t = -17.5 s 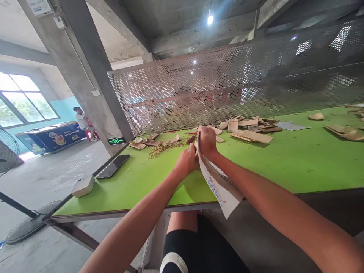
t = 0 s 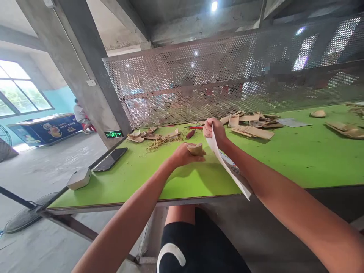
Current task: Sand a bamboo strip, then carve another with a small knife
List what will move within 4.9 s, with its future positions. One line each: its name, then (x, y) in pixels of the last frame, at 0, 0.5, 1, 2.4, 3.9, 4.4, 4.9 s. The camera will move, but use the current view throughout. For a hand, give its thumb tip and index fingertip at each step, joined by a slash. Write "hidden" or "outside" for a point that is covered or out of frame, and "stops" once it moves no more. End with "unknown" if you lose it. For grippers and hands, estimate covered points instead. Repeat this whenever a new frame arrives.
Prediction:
curved bamboo strip: (195, 149) (193, 149) (192, 146) (189, 143) (174, 130) (194, 133) (203, 133)
sandpaper sheet with printed back: hidden hidden hidden (222, 170) (209, 159) (206, 160) (206, 160)
left hand: (205, 160)/(204, 155) (205, 157)/(205, 155) (201, 147)/(197, 144) (186, 136)/(188, 132) (163, 129)/(167, 125) (188, 132)/(188, 128) (196, 136)/(196, 135)

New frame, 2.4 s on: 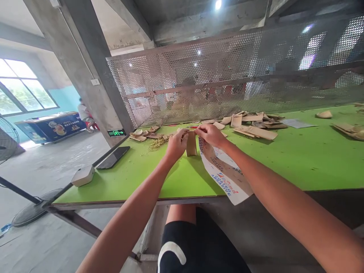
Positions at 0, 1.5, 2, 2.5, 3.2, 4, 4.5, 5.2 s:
curved bamboo strip: (191, 143) (177, 129) (196, 133) (205, 133) (216, 135) (208, 139) (205, 139) (209, 140)
sandpaper sheet with printed back: (224, 170) (211, 159) (207, 160) (207, 160) (207, 160) (213, 162) (211, 162) (209, 159)
left hand: (188, 135)/(190, 132) (165, 128)/(169, 124) (191, 131)/(190, 127) (199, 135)/(198, 135) (199, 147)/(200, 147) (207, 163)/(204, 154) (207, 165)/(202, 154) (205, 169)/(199, 152)
right hand: (194, 132)/(197, 137) (215, 153)/(211, 151) (197, 138)/(198, 135) (207, 133)/(207, 129) (215, 117)/(215, 122) (200, 148)/(208, 143) (196, 148)/(207, 146) (202, 147)/(209, 144)

